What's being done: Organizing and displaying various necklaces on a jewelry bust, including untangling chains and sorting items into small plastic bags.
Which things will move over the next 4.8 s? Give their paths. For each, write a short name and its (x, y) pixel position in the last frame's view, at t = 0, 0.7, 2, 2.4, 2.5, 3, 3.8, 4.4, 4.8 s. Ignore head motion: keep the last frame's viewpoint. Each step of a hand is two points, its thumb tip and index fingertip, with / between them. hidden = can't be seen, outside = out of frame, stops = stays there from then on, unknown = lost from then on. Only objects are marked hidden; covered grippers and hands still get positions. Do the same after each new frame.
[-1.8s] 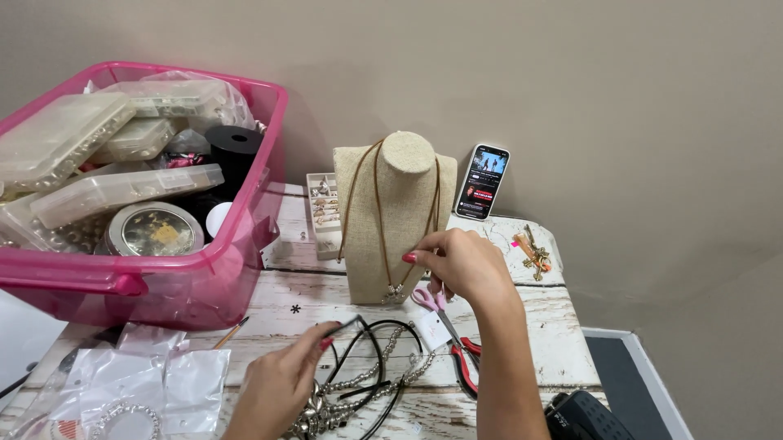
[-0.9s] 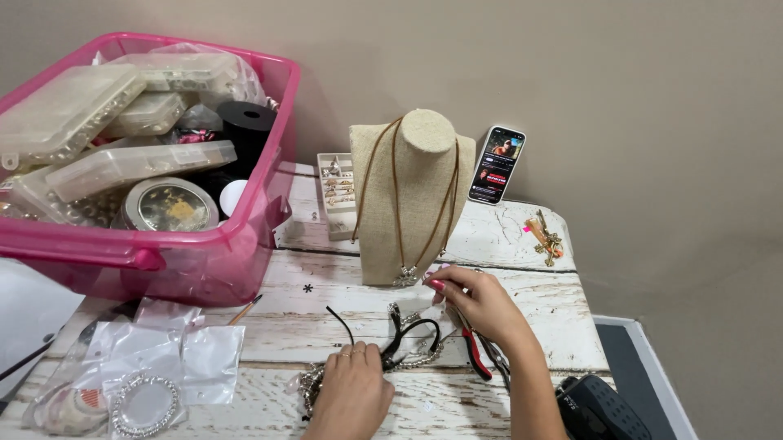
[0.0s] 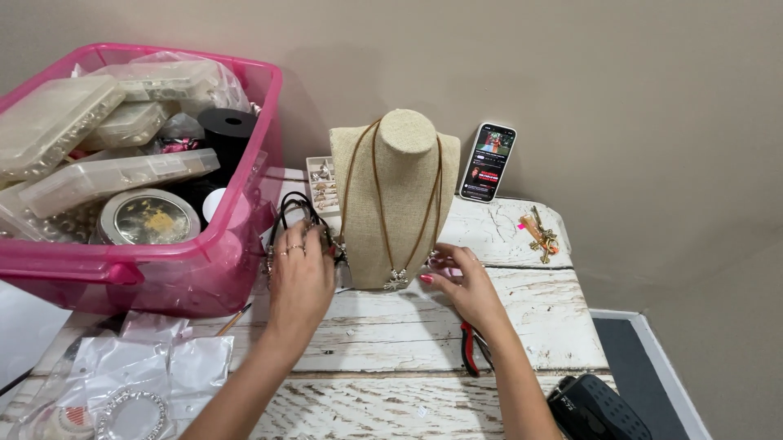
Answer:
beige jewelry bust with brown cord necklace: (394, 202) (397, 190) (445, 200) (407, 175) (407, 175) (409, 168) stops
small beige jewelry box with rings: (323, 192) (323, 192) (340, 190) (333, 188) stops
small white plastic bag with pink sticker: (199, 369) (199, 369) (199, 369) (199, 369) (199, 369) (199, 369) (199, 369) (216, 352) (263, 349)
small white plastic bag with beaded bracelet: (128, 391) (128, 391) (128, 391) (128, 391) (128, 391) (128, 391) (128, 391) (157, 378) (193, 354)
small white plastic bag: (154, 329) (154, 329) (154, 329) (154, 329) (154, 329) (154, 329) (154, 329) (161, 332) (189, 330)
left hand: (322, 258)/(318, 230) (362, 249)/(344, 203) (326, 217)/(328, 223) (319, 224)/(323, 224) (324, 234)/(329, 229) (360, 438)/(382, 407) (322, 366)/(327, 319) (196, 367)/(134, 329) (232, 346)/(159, 317)
right hand: (421, 278)/(433, 248) (390, 259)/(418, 226) (430, 268)/(453, 241) (392, 239)/(416, 215) (394, 238)/(421, 213) (394, 409)/(373, 377) (387, 333)/(376, 302) (197, 391)/(203, 320) (251, 369)/(254, 315)

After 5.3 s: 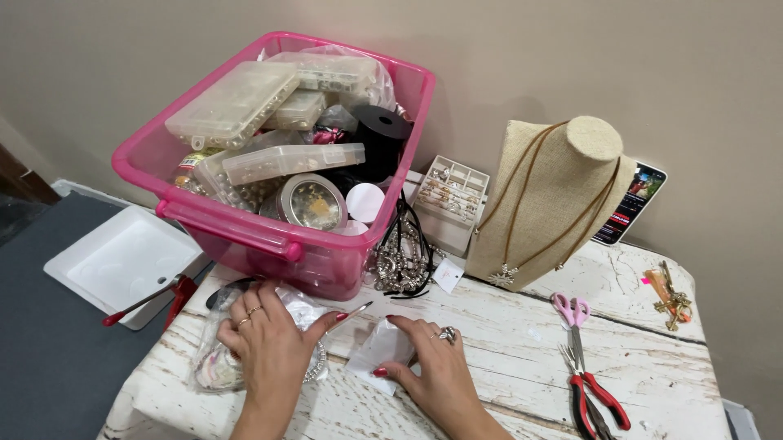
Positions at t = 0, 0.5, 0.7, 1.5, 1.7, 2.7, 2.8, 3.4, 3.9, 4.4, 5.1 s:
thin copper-colored stick: (351, 313) (358, 308) (361, 305) (375, 295) (376, 311) stops
small white plastic bag with pink sticker: (379, 354) (476, 330) (512, 319) (500, 318) (510, 314) (496, 326) (494, 324) (502, 333) (508, 340) (506, 338) (496, 345)
small white plastic bag with beaded bracelet: (308, 348) (420, 387) (458, 371) (445, 371) (464, 372) (507, 321) stops
small white plastic bag: (297, 312) (421, 346) (464, 334) (464, 328) (468, 326) (506, 277) stops
left hand: (341, 315)/(267, 292) (461, 375)/(421, 336) (492, 343)/(465, 313) (400, 368)/(401, 316) (461, 405)/(482, 353) (475, 336)/(476, 324) (473, 337)/(471, 323) (489, 340)/(494, 303) (477, 337)/(492, 331) (478, 340)/(490, 334) (467, 320)/(474, 320)
right hand: (377, 366)/(392, 320) (491, 330)/(495, 320) (528, 323)/(534, 314) (515, 331)/(519, 316) (525, 330)/(528, 316) (503, 327)/(503, 309) (506, 324)/(513, 310) (519, 329)/(499, 321) (513, 327)/(497, 335) (511, 326)/(497, 335) (485, 340)/(475, 335)

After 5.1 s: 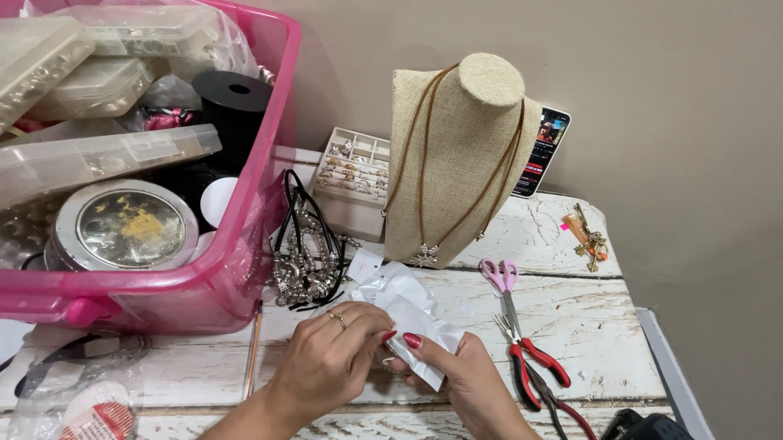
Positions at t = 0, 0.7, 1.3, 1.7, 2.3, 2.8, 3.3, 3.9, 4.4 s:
small white plastic bag with pink sticker: (422, 346) (424, 339) (433, 343) (410, 348) (428, 332) (420, 330) (477, 294) (465, 401) (465, 401)
silver beaded bracelet: hidden hidden hidden hidden hidden hidden (374, 305) (405, 347) (438, 348)
left hand: (380, 331)/(388, 329) (375, 318)/(380, 314) (380, 331)/(391, 317) (358, 308)/(362, 309) (379, 327)/(378, 312) (383, 325)/(388, 306) (377, 323)/(373, 305) (407, 385)/(404, 370) (418, 399)/(420, 386)
right hand: (410, 342)/(400, 336) (409, 343)/(411, 333) (406, 350)/(400, 344) (396, 353)/(387, 337) (417, 338)/(411, 330) (429, 329)/(420, 327) (501, 293)/(490, 281) (450, 351)/(434, 331) (460, 337)/(459, 349)

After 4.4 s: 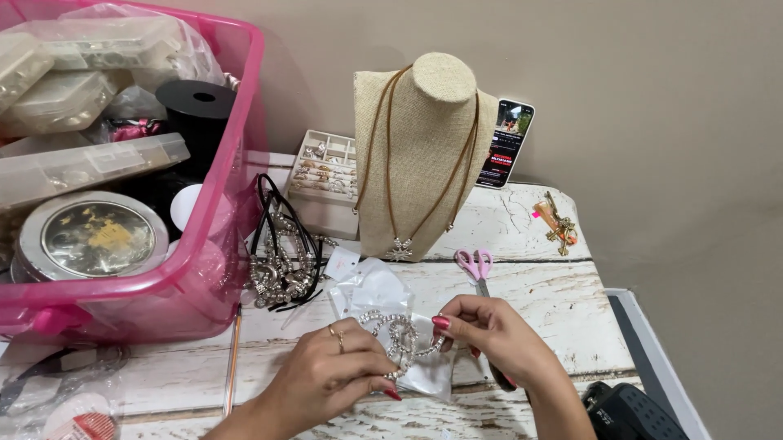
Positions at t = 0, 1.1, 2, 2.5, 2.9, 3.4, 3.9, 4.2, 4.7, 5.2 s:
small white plastic bag with beaded bracelet: (382, 330) (373, 332) (398, 313) (395, 317) (397, 362) (409, 361) (413, 358) stops
silver beaded bracelet: (414, 336) (424, 368) stops
left hand: (395, 385)/(396, 372) (371, 364)/(373, 319) (391, 358)/(397, 324) (362, 317)/(366, 302) (361, 328)/(368, 330) (364, 332)/(374, 341) (374, 346)/(380, 339) (370, 346)/(379, 342) (377, 362)/(393, 353) (373, 363)/(382, 368)
right hand: (435, 325)/(436, 337) (399, 328)/(400, 320) (413, 320)/(402, 302) (413, 321)/(402, 309) (389, 341)/(386, 339) (397, 338)/(394, 335) (397, 335)/(393, 334) (404, 330)/(399, 327) stops

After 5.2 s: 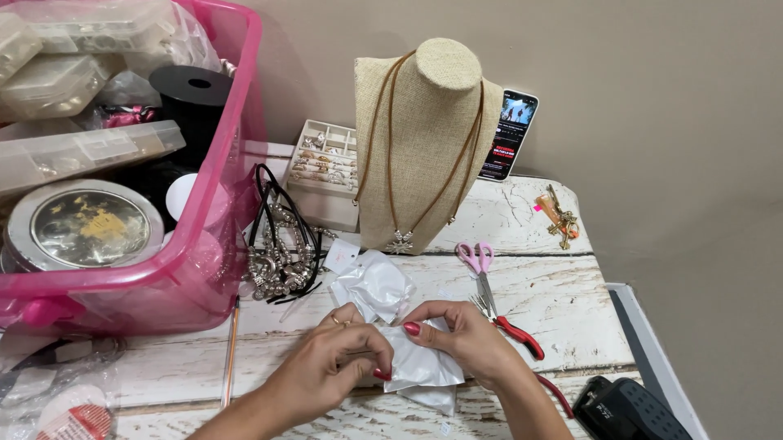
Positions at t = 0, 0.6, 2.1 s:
small white plastic bag with beaded bracelet: (418, 357) (419, 350) (411, 333)
left hand: (375, 361)/(384, 367) (390, 367)/(387, 372) (381, 340)/(371, 333)
right hand: (407, 329)/(402, 328) (405, 326)/(402, 325) (428, 316)/(428, 314)

